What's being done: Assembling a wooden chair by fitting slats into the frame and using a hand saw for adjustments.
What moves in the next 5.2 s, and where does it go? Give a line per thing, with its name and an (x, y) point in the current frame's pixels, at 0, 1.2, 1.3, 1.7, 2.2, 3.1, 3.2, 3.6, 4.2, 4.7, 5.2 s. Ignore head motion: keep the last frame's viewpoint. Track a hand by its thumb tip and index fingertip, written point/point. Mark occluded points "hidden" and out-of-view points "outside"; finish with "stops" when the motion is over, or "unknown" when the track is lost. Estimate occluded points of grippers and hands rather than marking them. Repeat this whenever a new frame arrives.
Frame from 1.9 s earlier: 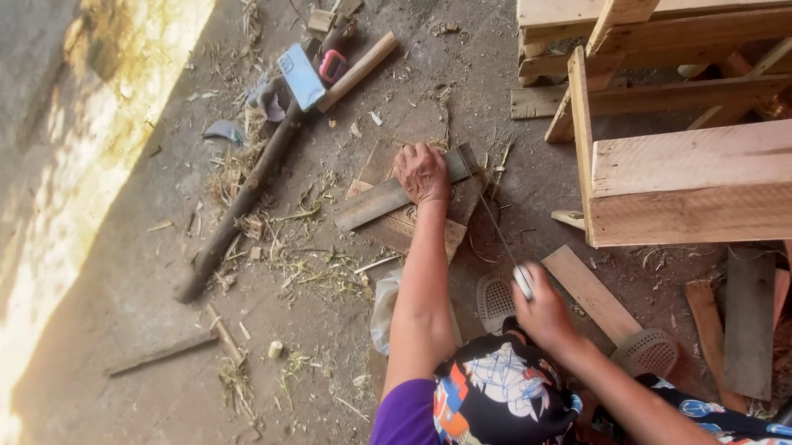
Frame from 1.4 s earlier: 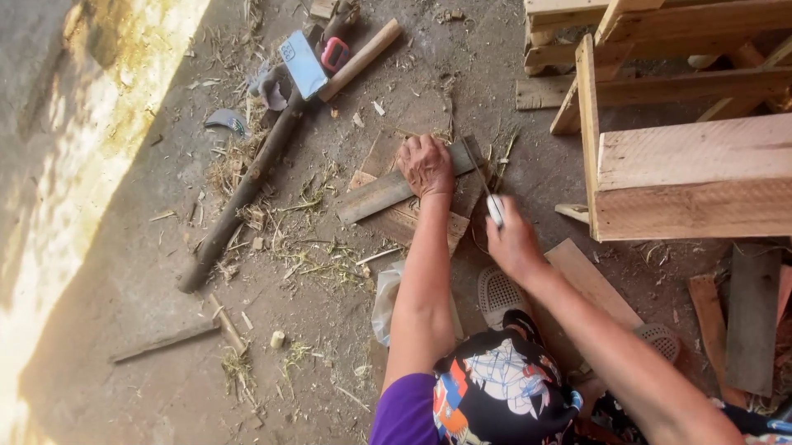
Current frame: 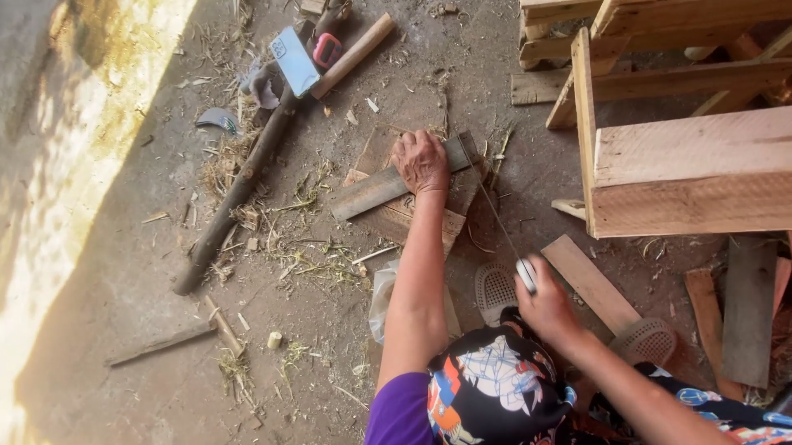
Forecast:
hand saw with black and white handle: (501, 226) (468, 156) (494, 212) (470, 150) (493, 203) (466, 148) (481, 184) (479, 173) (488, 194) stops
left hand: (432, 137)/(426, 141) (434, 137)/(428, 142) (432, 138)/(426, 142) (431, 135)/(427, 140) (433, 138)/(426, 140) (433, 138)/(427, 140) (432, 140)/(426, 142) (434, 137)/(427, 138) (428, 136)/(424, 140) (436, 138)/(426, 144) (451, 181)/(434, 144)
right hand: (519, 282)/(528, 261) (486, 218)/(495, 198) (511, 270)/(521, 248) (485, 214)/(492, 195) (513, 262)/(520, 244) (484, 208)/(491, 190) (495, 245)/(504, 224) (496, 227)/(501, 209) (505, 248)/(514, 229) (510, 251)/(517, 227) (511, 261)/(510, 246)

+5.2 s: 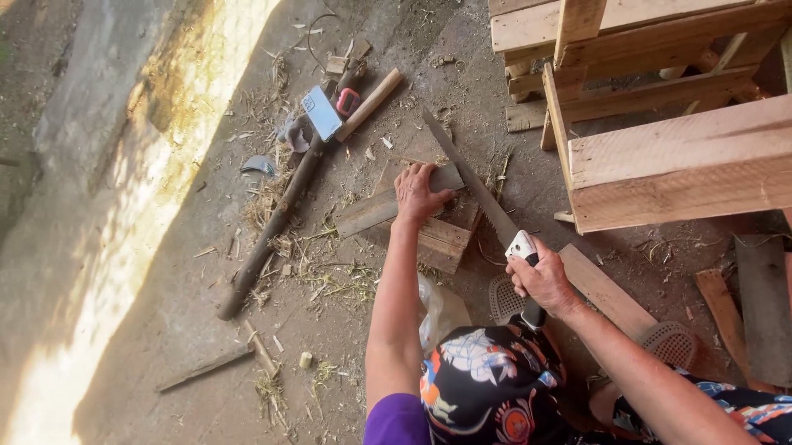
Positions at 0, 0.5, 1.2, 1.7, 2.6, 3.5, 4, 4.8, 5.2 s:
hand saw with black and white handle: (488, 203) (505, 203) (518, 212) (526, 219) (528, 219) (529, 214) (512, 220) stops
short grey wooden slat: (400, 201) (409, 210) (421, 219) (433, 228) (427, 227) (417, 223) (422, 217) stops
left hand: (453, 195)/(436, 164) (455, 192)/(435, 167) (477, 201)/(465, 185) (497, 203)/(472, 185) (472, 184)/(474, 191) (460, 191)/(450, 197) (450, 177)/(451, 170) (457, 164)/(448, 165) (456, 162)/(449, 167)
right hand: (510, 258)/(509, 246) (529, 260)/(537, 237) (539, 266)/(548, 243) (545, 272)/(554, 250) (547, 272)/(555, 250) (548, 269)/(557, 247) (532, 267)/(538, 245) stops

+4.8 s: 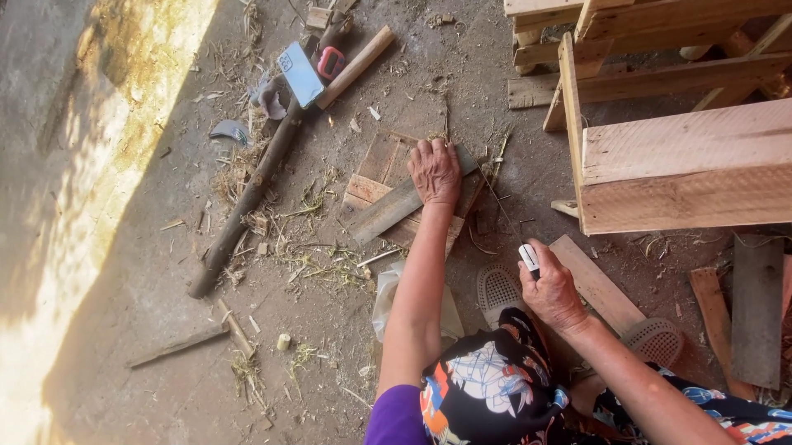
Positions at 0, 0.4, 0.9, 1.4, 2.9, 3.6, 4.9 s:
left hand: (451, 143)/(441, 145) (450, 142)/(442, 147) (448, 145)/(440, 147) (445, 144)/(438, 147) (455, 155)/(439, 143) (447, 170)/(446, 168) (455, 160)/(445, 161)
right hand: (521, 265)/(529, 239) (524, 264)/(533, 238) (524, 263)/(533, 237) (534, 268)/(542, 244) (537, 267)/(544, 244) (529, 269)/(534, 243) (522, 255)/(528, 231)

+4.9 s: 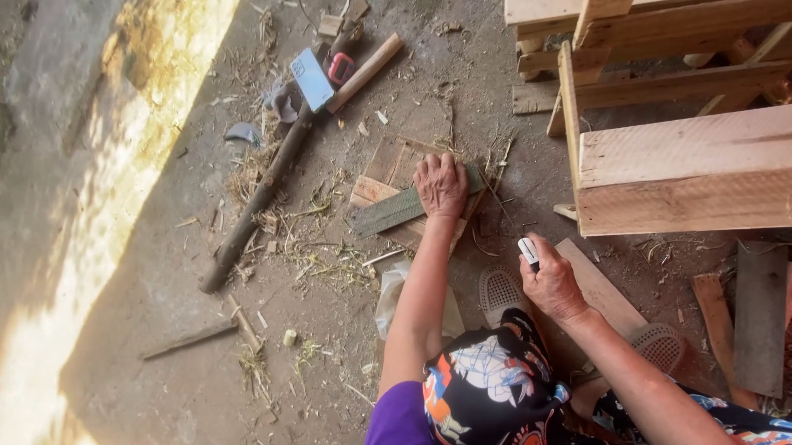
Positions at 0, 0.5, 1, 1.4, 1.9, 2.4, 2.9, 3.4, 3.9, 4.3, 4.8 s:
hand saw with black and white handle: (501, 205) (499, 205) (494, 196) (486, 171) (487, 172) (485, 170) (486, 169) (482, 170) (483, 166) stops
right hand: (522, 257)/(529, 233) (517, 257)/(525, 235) (511, 246)/(517, 225) (502, 224)/(508, 205) stops

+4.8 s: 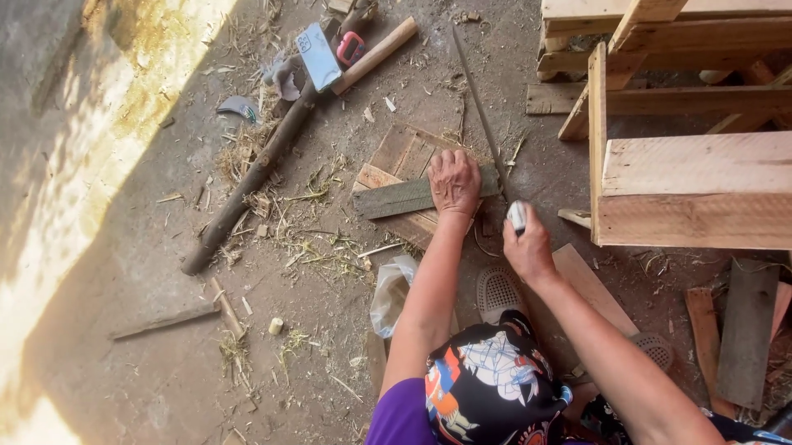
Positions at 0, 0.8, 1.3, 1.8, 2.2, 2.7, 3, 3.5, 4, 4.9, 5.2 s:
hand saw with black and white handle: (499, 167) (520, 198) (524, 203) (515, 210) (516, 218) (515, 209) (498, 169) (501, 173) (500, 184) (504, 182) (512, 202)
left hand: (469, 158)/(463, 161) (493, 197)/(469, 161) (471, 188)/(461, 172) (468, 165)/(466, 155) (474, 160)/(463, 157) (469, 157)/(461, 154) (468, 162)/(463, 158) (469, 157)/(462, 154) (462, 156)/(455, 156) stops
right hand: (509, 223)/(518, 208) (531, 253)/(542, 234) (532, 261)/(544, 240) (528, 264)/(538, 240) (533, 273)/(541, 249) (533, 267)/(543, 243) (511, 221)/(519, 204) (516, 235)/(521, 218) (516, 236)/(523, 216) (520, 240)/(528, 222) (526, 257)/(535, 233)

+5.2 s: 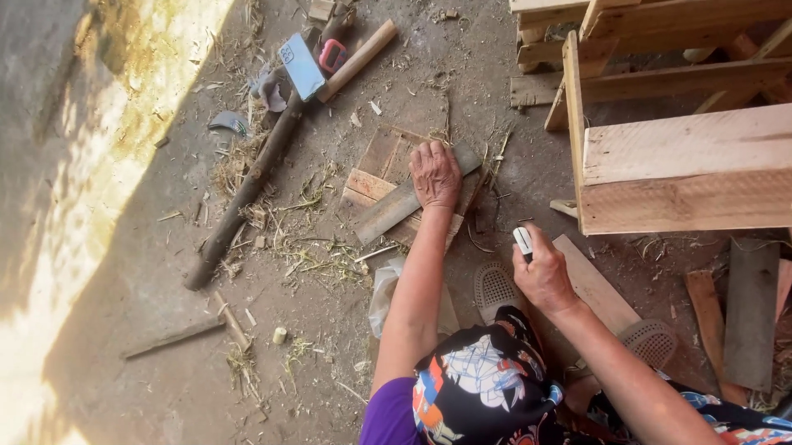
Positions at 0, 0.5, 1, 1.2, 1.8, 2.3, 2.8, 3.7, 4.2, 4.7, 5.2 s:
hand saw with black and white handle: (499, 193) (493, 179) (503, 204) (503, 203) (513, 221) stops
short grey wooden slat: (417, 195) (419, 193) (415, 190) (415, 190) (519, 164) (722, 94) (736, 58) (712, 68) (722, 74) (711, 82) (709, 77)
left hand: (448, 148)/(440, 149) (450, 146)/(443, 148) (443, 199)/(409, 162) (433, 193)/(405, 168) (546, 192)/(530, 121) (780, 145)/outside (566, 68)/(562, 43) (563, 80)/(563, 63) (567, 82)/(568, 68) (566, 86)/(564, 73) (573, 76)/(570, 96)
right hand: (516, 247)/(523, 223) (518, 238)/(521, 214) (522, 272)/(527, 235) (519, 279)/(525, 239) (668, 186)/(693, 158) outside outside outside outside outside outside

